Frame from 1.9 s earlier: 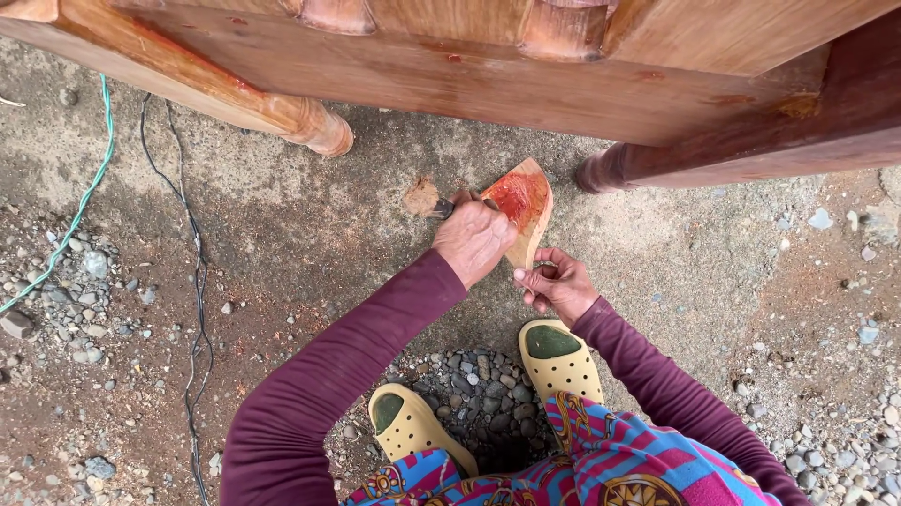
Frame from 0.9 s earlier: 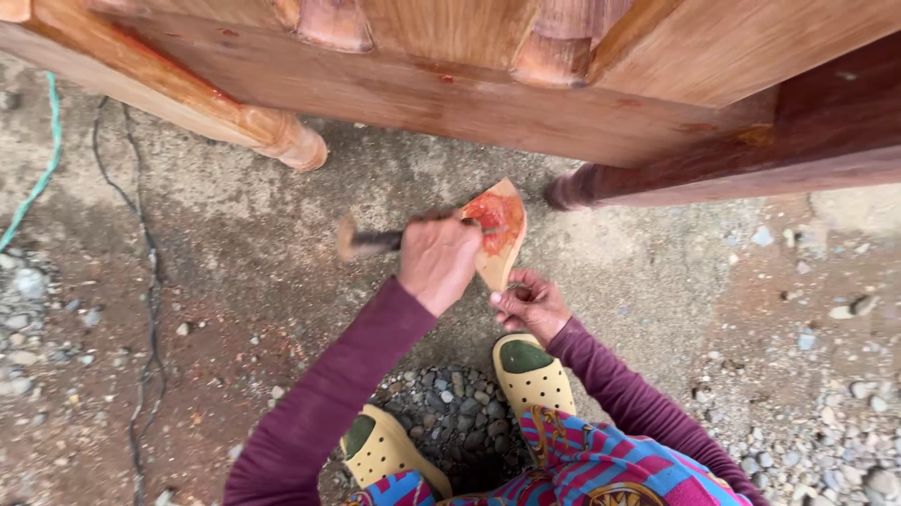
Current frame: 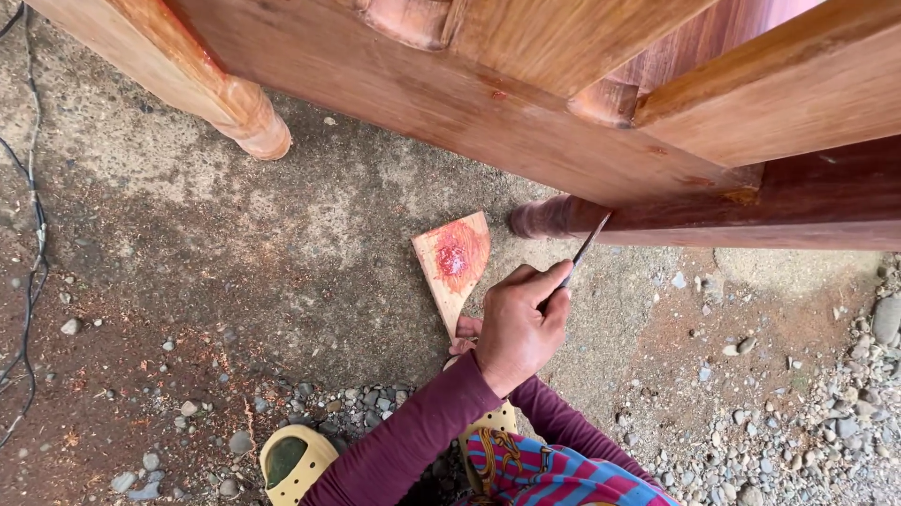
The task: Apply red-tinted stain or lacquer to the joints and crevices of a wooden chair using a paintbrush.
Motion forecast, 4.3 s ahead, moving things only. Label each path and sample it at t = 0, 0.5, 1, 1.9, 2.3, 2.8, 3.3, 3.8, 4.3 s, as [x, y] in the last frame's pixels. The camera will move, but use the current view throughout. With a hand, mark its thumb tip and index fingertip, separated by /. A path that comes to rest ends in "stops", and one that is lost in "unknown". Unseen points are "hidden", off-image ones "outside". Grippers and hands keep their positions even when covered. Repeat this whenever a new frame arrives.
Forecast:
black-handled chisel-like applicator tool: [558, 288] [558, 298] [569, 381] outside [492, 310] [534, 302] [496, 278] [508, 270] [522, 275]
left hand: [565, 294]/[569, 261] [570, 292]/[575, 260] [602, 322]/[603, 314] outside [503, 318]/[511, 275] [548, 311]/[566, 262] [535, 280]/[532, 264] [562, 281]/[561, 254] [586, 276]/[574, 263]
right hand: [469, 330]/[451, 321] [454, 337]/[454, 321] [436, 337]/[430, 325] [549, 323]/[539, 308] outside outside outside outside outside

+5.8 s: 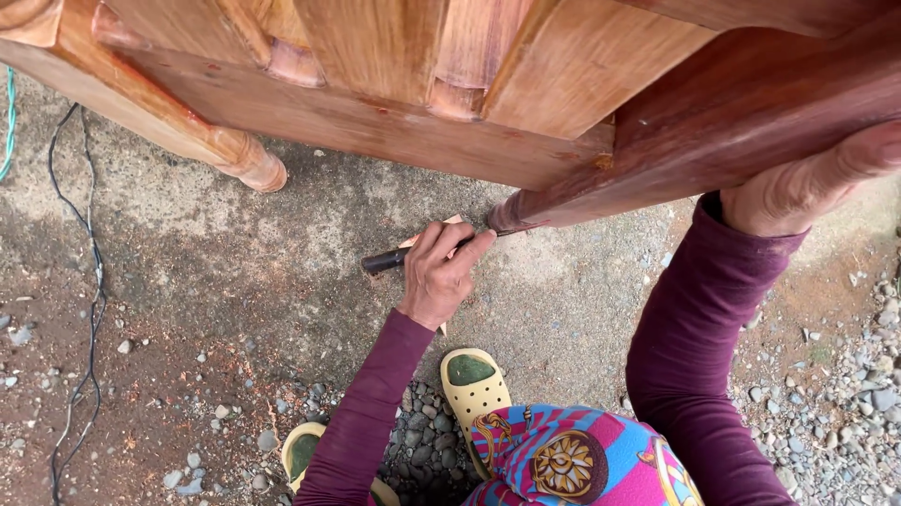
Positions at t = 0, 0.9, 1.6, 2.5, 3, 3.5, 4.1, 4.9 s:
black-handled chisel-like applicator tool: [443, 247] [455, 214] [450, 246] [451, 249] [455, 227] [448, 253] [455, 280] [503, 337]
left hand: [463, 257]/[489, 234] [467, 222]/[494, 209] [466, 252]/[484, 233] [473, 249]/[492, 230] [473, 231]/[490, 221] [470, 249]/[484, 234] [504, 273]/[505, 248] [529, 292]/[532, 301]
right hand: [882, 160]/[894, 23] [886, 171]/outside [889, 157]/[897, 52] [883, 175]/[889, 68] [881, 181]/[894, 74] [889, 159]/outside [799, 194]/[881, 141] [900, 168]/[889, 8]

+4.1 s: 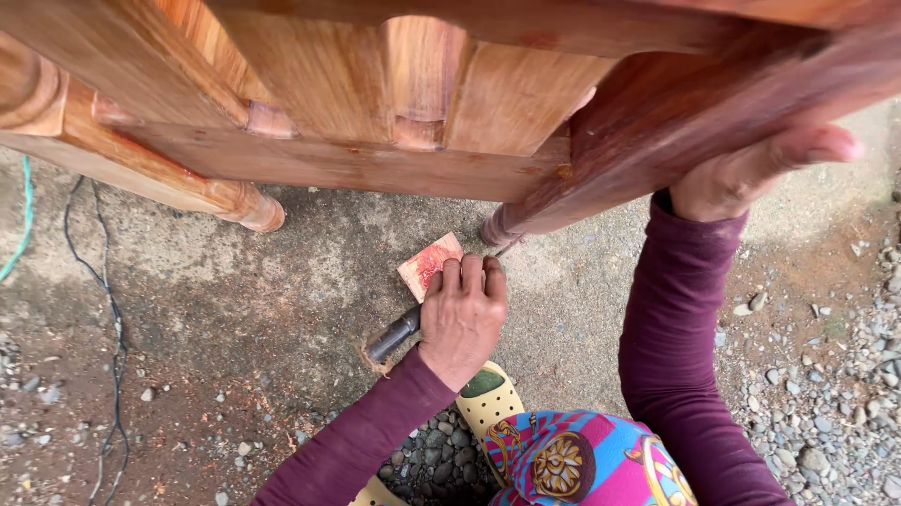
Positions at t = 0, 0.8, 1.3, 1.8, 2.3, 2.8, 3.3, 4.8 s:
black-handled chisel-like applicator tool: [439, 301] [497, 350] [512, 331] [511, 325] [512, 337] [517, 328] [488, 301] [471, 228]
left hand: [486, 288]/[484, 265] [517, 304]/[521, 312] [527, 276]/[533, 292] [527, 267]/[532, 282] [531, 274]/[538, 290] [534, 269]/[542, 281] [516, 291]/[516, 258] [491, 228]/[498, 224]
right hand: [762, 178]/[832, 118] [806, 154]/[779, 7] [792, 141]/[777, 7] [795, 147]/[771, 18] [819, 142]/[792, 4] [816, 146]/[791, 7] [813, 150]/[777, 21] [812, 164]/[782, 41]

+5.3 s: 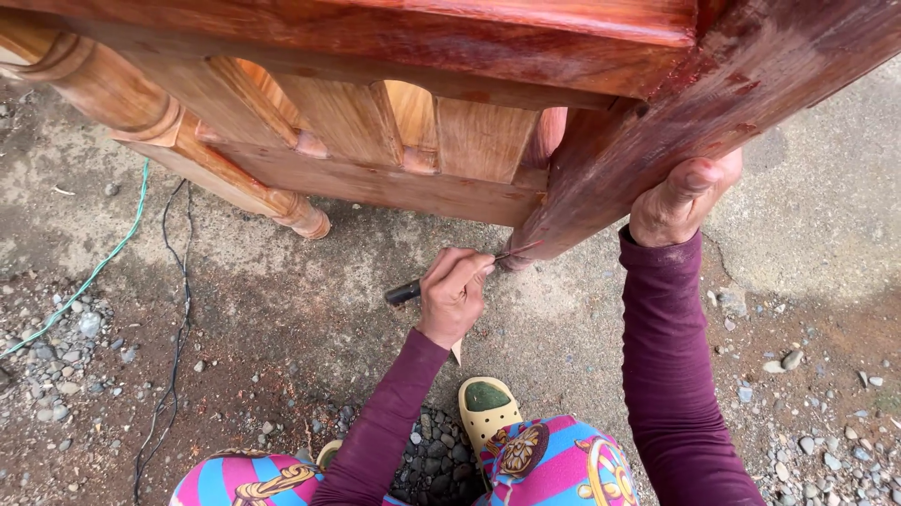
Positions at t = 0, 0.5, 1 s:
black-handled chisel-like applicator tool: [459, 271] [446, 246] [446, 219]
left hand: [485, 265]/[489, 257] [470, 248]/[481, 238] [473, 225]/[487, 217]

